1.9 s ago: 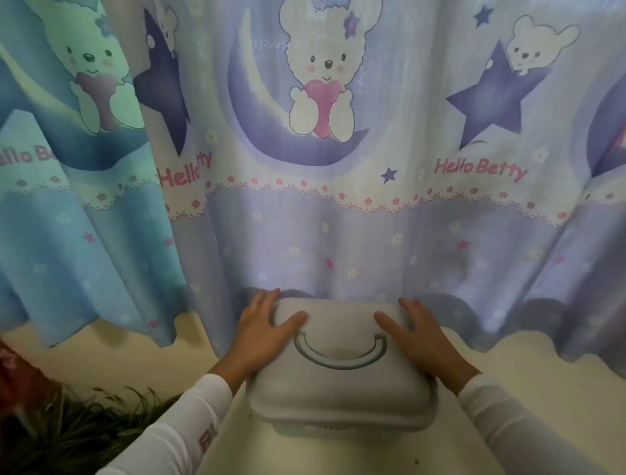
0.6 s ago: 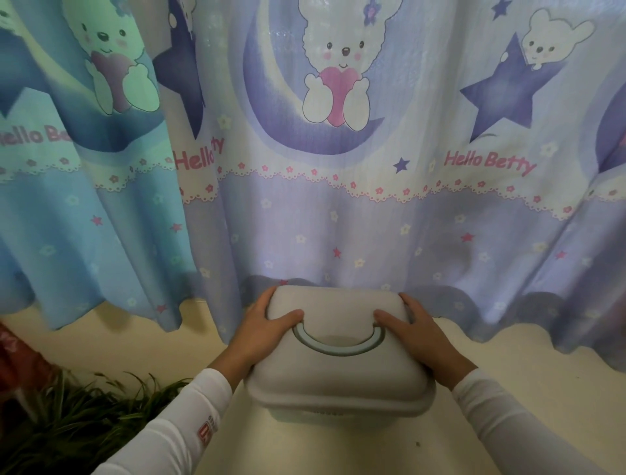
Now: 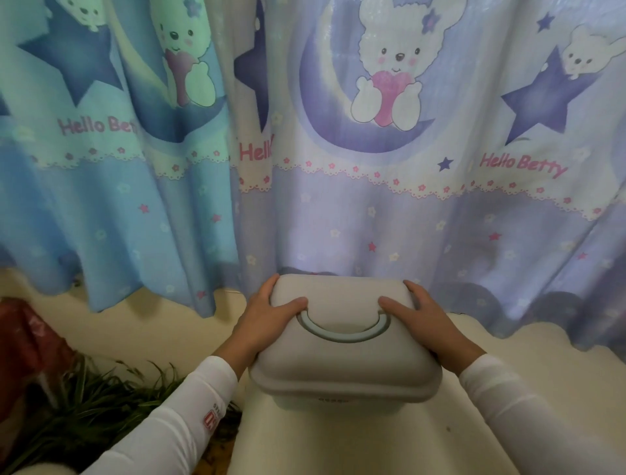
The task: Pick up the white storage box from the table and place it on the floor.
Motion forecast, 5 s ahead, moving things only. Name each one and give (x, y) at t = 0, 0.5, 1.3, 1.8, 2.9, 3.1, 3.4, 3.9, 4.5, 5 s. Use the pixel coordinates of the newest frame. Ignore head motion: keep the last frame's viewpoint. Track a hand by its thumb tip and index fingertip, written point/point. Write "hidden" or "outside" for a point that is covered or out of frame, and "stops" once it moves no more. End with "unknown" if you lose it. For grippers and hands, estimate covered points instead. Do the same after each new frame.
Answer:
white storage box with handle: (344, 339) (307, 349) outside hidden hidden hidden hidden hidden hidden hidden
left hand: (302, 293)/(277, 269) (256, 313)/(222, 288) outside unknown
right hand: (383, 295)/(401, 277) (340, 294)/(354, 273) outside/(54, 389) unknown

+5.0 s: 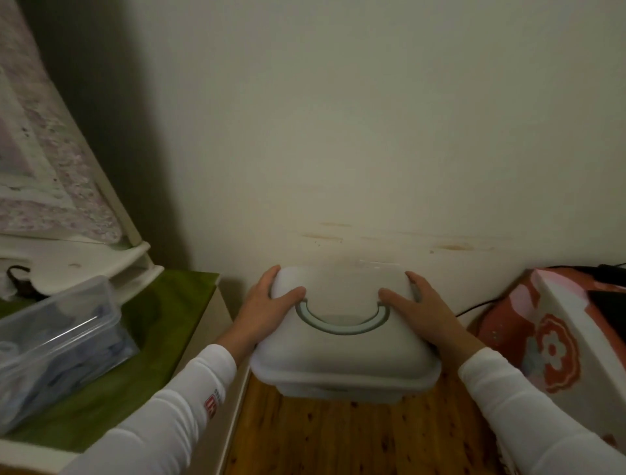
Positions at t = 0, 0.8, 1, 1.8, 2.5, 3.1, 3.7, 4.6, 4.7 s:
white storage box with handle: (343, 331) (334, 310) (331, 321) (326, 353) (326, 360) (326, 352) (326, 352) (322, 358) (322, 358)
left hand: (300, 285)/(278, 262) (304, 268)/(289, 254) (305, 286)/(292, 273) (307, 330)/(298, 317) (309, 342)/(300, 331) (310, 336)/(300, 325) (310, 335)/(299, 325) (304, 335)/(308, 334) (303, 334)/(307, 333)
right hand: (380, 288)/(401, 269) (355, 270)/(371, 262) (347, 286)/(360, 279) (337, 334)/(347, 325) (337, 344)/(349, 335) (337, 339)/(349, 330) (338, 338)/(350, 329) (332, 339)/(342, 335) (330, 338)/(339, 333)

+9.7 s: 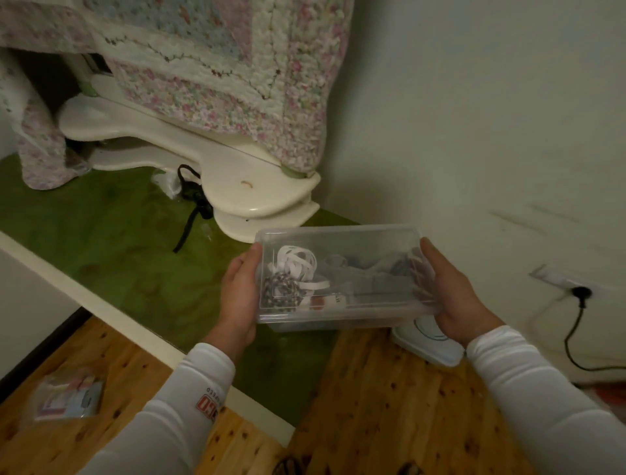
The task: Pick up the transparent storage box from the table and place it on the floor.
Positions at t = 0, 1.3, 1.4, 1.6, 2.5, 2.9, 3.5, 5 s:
transparent storage box with cables and cloth: (344, 277) (551, 308) (541, 304) (520, 299) (470, 307) (458, 313) (452, 314) (449, 319)
left hand: (259, 245)/(268, 248) (483, 262)/(482, 271) (476, 261)/(475, 270) (462, 257)/(462, 265) (433, 275)/(429, 277) (426, 281)/(417, 283) (418, 282)/(413, 285) (420, 288)/(412, 288)
right hand: (420, 242)/(403, 250) outside/(602, 312) (622, 306)/(593, 309) (596, 302)/(579, 303) (518, 310)/(510, 308) (501, 317)/(495, 316) (491, 318)/(487, 316) (491, 322)/(487, 322)

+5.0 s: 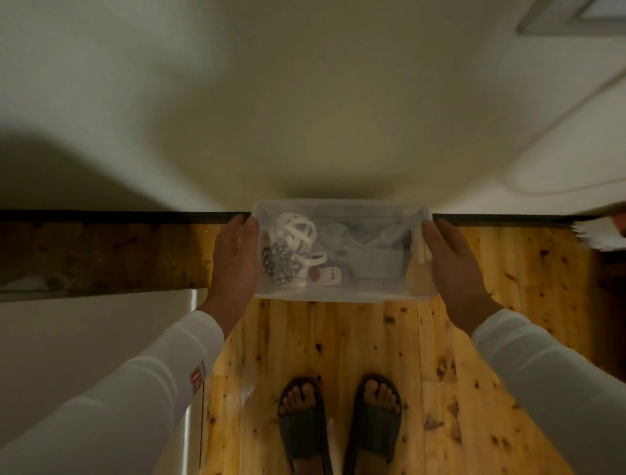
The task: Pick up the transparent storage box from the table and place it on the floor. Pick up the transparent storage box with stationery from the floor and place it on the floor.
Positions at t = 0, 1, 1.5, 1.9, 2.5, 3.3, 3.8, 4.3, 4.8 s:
transparent storage box with cables and cloth: (342, 251) (335, 267) (335, 267) (335, 267) (335, 267) hidden hidden hidden hidden
left hand: (250, 217)/(248, 216) (305, 190)/(273, 127) unknown
right hand: (428, 221)/(420, 218) (418, 224)/(450, 139) unknown

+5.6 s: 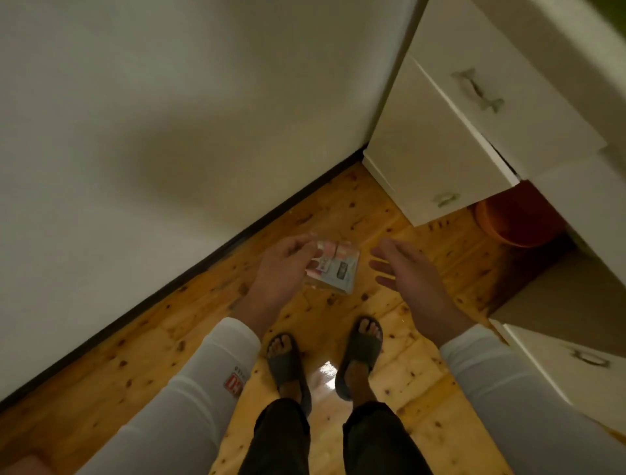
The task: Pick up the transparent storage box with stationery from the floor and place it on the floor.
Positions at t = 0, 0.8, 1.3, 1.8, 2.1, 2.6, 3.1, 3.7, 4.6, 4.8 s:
small transparent box with stationery: (331, 265) (331, 265) (331, 265) (326, 262) (326, 262) (326, 262) (328, 259) (333, 263) (580, 409) outside
left hand: (311, 243)/(319, 241) (324, 250)/(318, 240) (310, 259)/(291, 245) (311, 258)/(296, 250) (311, 258)/(298, 250) (309, 259)/(298, 253) (304, 251)/(301, 248) (296, 253)/(288, 246) (520, 361)/(494, 316) outside
right hand: (381, 238)/(374, 240) (355, 252)/(360, 249) (334, 268)/(364, 262) (336, 262)/(353, 262) (338, 261)/(345, 262) (345, 262)/(348, 261) (351, 256)/(355, 255) (368, 258)/(371, 257) outside outside

